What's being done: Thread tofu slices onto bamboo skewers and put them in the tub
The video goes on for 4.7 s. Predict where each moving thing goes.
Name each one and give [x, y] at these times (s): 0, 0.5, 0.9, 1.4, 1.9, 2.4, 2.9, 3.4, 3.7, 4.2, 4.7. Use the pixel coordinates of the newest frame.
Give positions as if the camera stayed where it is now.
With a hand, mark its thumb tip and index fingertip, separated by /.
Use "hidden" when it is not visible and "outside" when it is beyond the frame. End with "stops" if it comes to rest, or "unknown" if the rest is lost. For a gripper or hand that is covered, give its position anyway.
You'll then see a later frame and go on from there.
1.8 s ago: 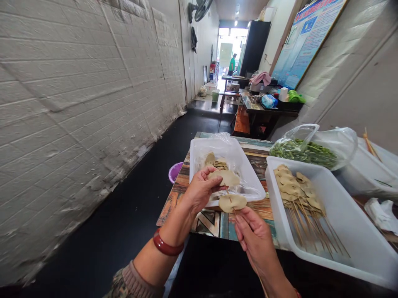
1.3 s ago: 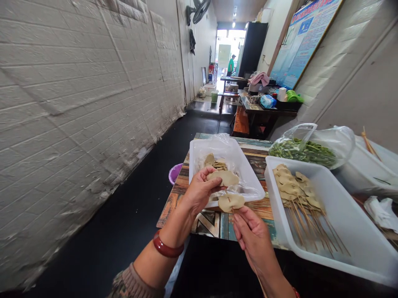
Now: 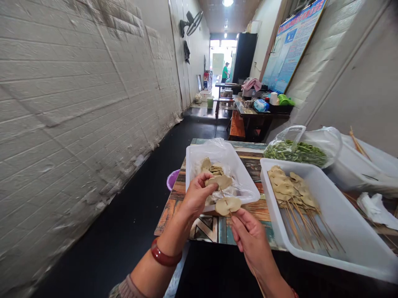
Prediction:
left hand: [221, 184]/[215, 180] [222, 186]/[216, 181] [223, 187]/[217, 182] [222, 185]/[215, 181] [221, 184]/[213, 181] [220, 183]/[213, 181] [221, 183]/[217, 183] [220, 185]/[215, 189] stops

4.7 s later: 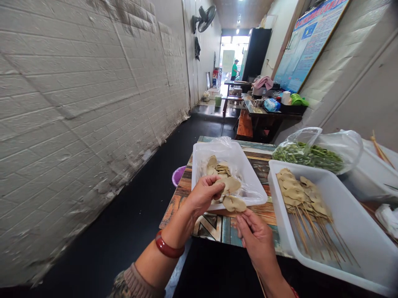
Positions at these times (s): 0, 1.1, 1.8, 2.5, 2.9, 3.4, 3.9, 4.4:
left hand: [229, 185]/[222, 190] [229, 186]/[228, 188] [230, 185]/[227, 190] [229, 186]/[224, 184] [231, 185]/[227, 181] [234, 189]/[228, 185] [235, 193]/[228, 186] [235, 193]/[228, 185]
right hand: [236, 216]/[231, 207] [235, 214]/[230, 206] [234, 212]/[230, 205] [235, 211]/[231, 203] [236, 208]/[232, 200] [240, 211]/[235, 210] [238, 209]/[236, 213] [238, 206]/[238, 215]

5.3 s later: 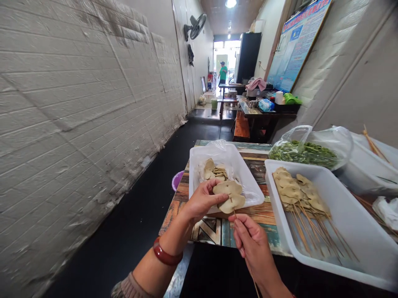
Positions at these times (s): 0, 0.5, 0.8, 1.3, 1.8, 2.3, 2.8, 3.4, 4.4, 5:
bamboo skewer with tofu: [234, 211] [244, 212] [245, 211] [245, 211] [247, 211] [249, 211] [248, 211] [241, 213] stops
oval tofu slice: [228, 189] [240, 188] [240, 187] [241, 189] [242, 188] [244, 187] [243, 187] [235, 190] stops
oval tofu slice: hidden hidden hidden hidden [210, 168] [209, 167] [220, 168] [228, 178] stops
left hand: [231, 197]/[226, 189] [212, 169]/[213, 172] [209, 172]/[213, 173] [203, 172]/[204, 172] [205, 171]/[207, 172] [204, 167]/[206, 170] [220, 166]/[215, 167] [229, 178]/[226, 177] [231, 187]/[227, 178] [232, 188]/[229, 178]
right hand: [235, 218]/[229, 220] [245, 218]/[237, 219] [246, 218]/[237, 220] [247, 219]/[238, 221] [248, 219]/[239, 221] [250, 218]/[240, 219] [249, 217]/[240, 219] [241, 219]/[234, 223] [240, 218]/[233, 220] [239, 218]/[233, 218]

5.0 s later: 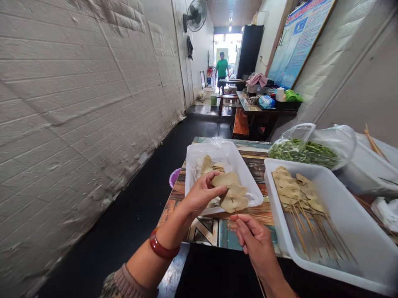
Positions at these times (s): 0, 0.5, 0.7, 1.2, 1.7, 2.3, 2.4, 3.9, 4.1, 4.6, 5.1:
left hand: [230, 189]/[226, 178] [224, 182]/[222, 177] [225, 183]/[223, 178] [225, 183]/[222, 176] [225, 185]/[223, 178] [224, 185]/[224, 178] [225, 186]/[224, 178] [224, 182]/[223, 186] [224, 181]/[220, 187] [225, 182]/[216, 190] [223, 182]/[215, 189]

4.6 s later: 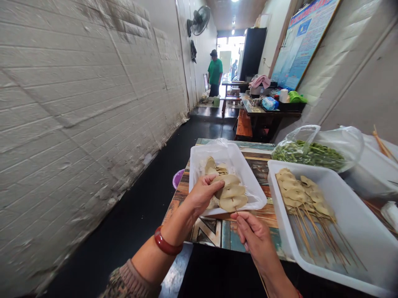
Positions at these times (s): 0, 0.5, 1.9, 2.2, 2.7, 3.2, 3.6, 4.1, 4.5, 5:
left hand: [228, 183]/[219, 190] [226, 183]/[218, 189] [226, 182]/[225, 182] [226, 182]/[221, 180] [226, 183]/[220, 183] [226, 178]/[229, 180] [228, 183]/[228, 182] [228, 183]/[229, 185] stops
right hand: [238, 215]/[230, 217] [236, 216]/[229, 217] [234, 215]/[226, 210] [233, 214]/[226, 216] [232, 213]/[226, 217] [233, 212]/[226, 214] [233, 216]/[226, 220] [231, 220]/[225, 224] [230, 217]/[225, 223] [234, 221]/[227, 221]

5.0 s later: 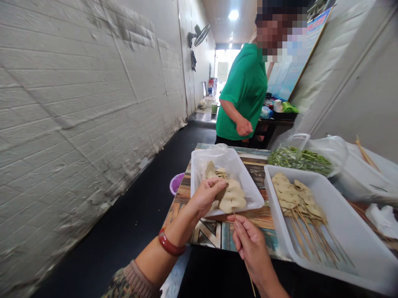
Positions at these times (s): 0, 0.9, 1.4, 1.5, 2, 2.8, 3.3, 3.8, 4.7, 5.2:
bamboo skewer with tofu: [234, 212] [252, 224] [266, 227] [269, 229] [368, 234] [278, 258] [271, 259] [262, 258] [248, 268] [248, 263]
oval tofu slice: [234, 195] [247, 202] [261, 203] [264, 204] [374, 206] [272, 225] [263, 228] [253, 228] [239, 240] [241, 238]
oval tofu slice: [230, 185] [244, 190] [257, 190] [260, 192] [372, 190] [265, 209] [256, 214] [247, 214] [233, 227] [238, 226]
small tofu slice: hidden [214, 166] [220, 159] [222, 158] [238, 213] [234, 240] [226, 227] [226, 223] [232, 213] [239, 214]
left hand: [229, 183]/[229, 188] [216, 178]/[222, 174] unknown
right hand: [235, 220]/[228, 221] [257, 231]/[243, 234] [273, 236]/[255, 237] [275, 236]/[258, 238] [367, 239]/[347, 228] [286, 274]/[266, 268] [276, 276]/[263, 273] [267, 271]/[255, 272] [254, 284]/[241, 289] [253, 277]/[240, 281]

